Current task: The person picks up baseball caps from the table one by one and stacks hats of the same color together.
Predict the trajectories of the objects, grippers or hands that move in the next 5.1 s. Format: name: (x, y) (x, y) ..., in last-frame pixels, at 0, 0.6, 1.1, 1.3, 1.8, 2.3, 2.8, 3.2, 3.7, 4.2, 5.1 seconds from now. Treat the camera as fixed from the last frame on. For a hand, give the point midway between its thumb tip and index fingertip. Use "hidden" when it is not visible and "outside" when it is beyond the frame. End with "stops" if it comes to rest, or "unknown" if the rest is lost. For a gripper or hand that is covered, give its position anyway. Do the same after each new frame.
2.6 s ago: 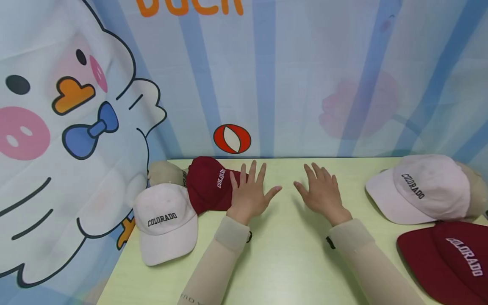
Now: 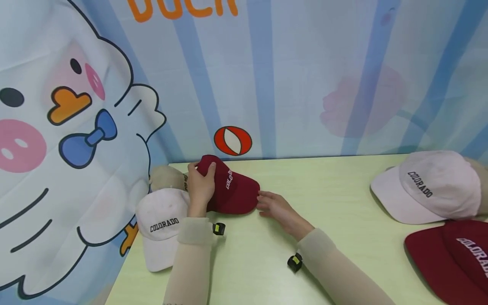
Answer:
dark red Colorado cap: (226, 186) (237, 184) (251, 191) (256, 196) (264, 211) (265, 212) (262, 207) (260, 207) (260, 207) (265, 208) (255, 202)
left hand: (209, 161) (222, 158) (238, 161) (247, 165) (265, 179) (264, 177) (259, 168) (255, 168) (254, 169) (260, 168) (300, 178)
right hand: (257, 192) (265, 191) (278, 176) (278, 173) (274, 169) (276, 184) (274, 179) (273, 178) (274, 178) (281, 177) (322, 181)

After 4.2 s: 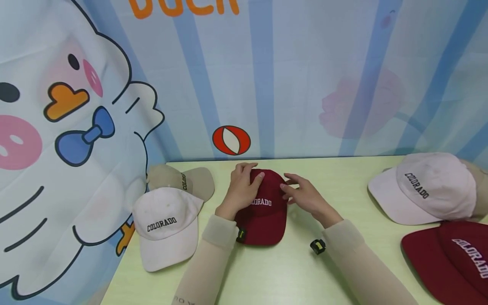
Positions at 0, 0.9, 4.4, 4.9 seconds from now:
dark red Colorado cap: (264, 208) (252, 199) stops
dark red Colorado cap: (451, 262) (451, 262) (451, 262) (440, 248)
left hand: (259, 168) (299, 179) (392, 238) (378, 236)
right hand: (279, 177) (320, 181) unknown

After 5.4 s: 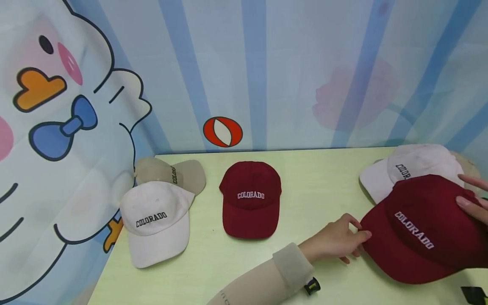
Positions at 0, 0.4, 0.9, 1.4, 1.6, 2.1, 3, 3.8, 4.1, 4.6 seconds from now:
dark red Colorado cap: (421, 229) (397, 223) (364, 229) (338, 234) (329, 234) (303, 230) (257, 220) (250, 213) (250, 210) (249, 209)
left hand: (356, 226) (342, 212) (326, 177) (320, 184) (309, 187) (286, 182) (240, 175) (234, 173) (239, 172) (240, 170)
right hand: (438, 179) (408, 174) (368, 176) (337, 178) (329, 175) (307, 173) (276, 180) (267, 177) stops

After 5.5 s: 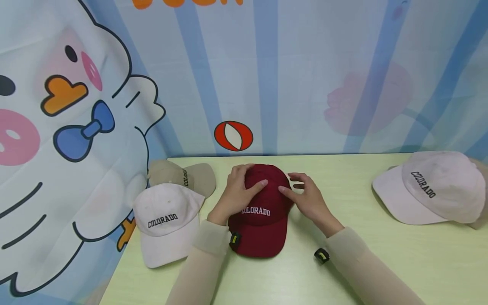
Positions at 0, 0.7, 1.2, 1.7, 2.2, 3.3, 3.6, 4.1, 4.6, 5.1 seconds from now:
pale pink Colorado cap: (429, 186) (429, 186) (429, 186) (429, 186) (429, 186) (428, 187) (427, 186) (418, 186) (402, 190) (391, 196)
left hand: (258, 171) (296, 179) (316, 182) (333, 185) (352, 190) (371, 195) (370, 195) (365, 198) (353, 204) (341, 205)
right hand: (281, 179) (312, 181) (338, 182) (363, 185) (402, 181) (460, 172) (450, 170) (430, 167) (407, 168) (395, 171)

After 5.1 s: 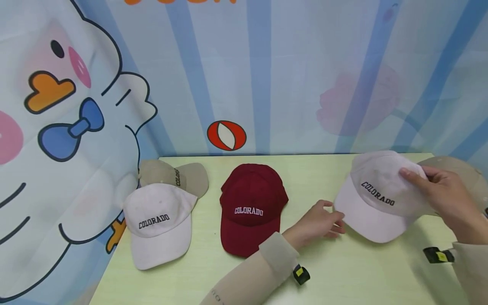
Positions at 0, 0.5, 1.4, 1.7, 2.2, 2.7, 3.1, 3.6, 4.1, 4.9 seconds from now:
pale pink Colorado cap: (380, 196) (367, 207) (348, 219) (339, 217) (331, 212) (327, 210) (325, 209) (322, 208) stops
left hand: (332, 205) (328, 176) (327, 176) (319, 175) (310, 174) (305, 173) (301, 173) (295, 173) (294, 171) (242, 179)
right hand: (384, 171) (371, 176) (349, 184) (342, 182) (335, 173) (329, 170) (325, 169) (321, 166) (323, 164) (292, 176)

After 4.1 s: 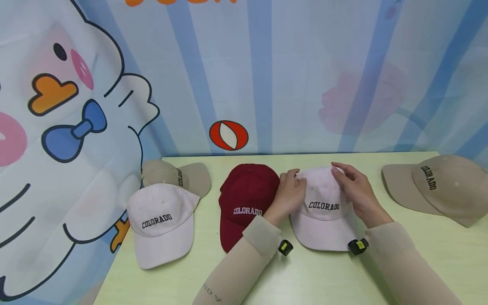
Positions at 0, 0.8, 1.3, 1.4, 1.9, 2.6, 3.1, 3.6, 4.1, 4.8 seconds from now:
pale pink Colorado cap: (161, 224) (161, 224) (161, 224) (161, 224) (161, 224) (171, 219) (173, 220) (181, 219) (203, 226) (243, 229)
left hand: (296, 171) (244, 179) (203, 180) (193, 180) (157, 184) (150, 187) (157, 184) (165, 182) (188, 186) (233, 186)
right hand: (325, 164) (294, 176) (236, 205) (229, 209) (207, 230) (199, 233) (201, 233) (209, 210) (222, 186) (247, 193)

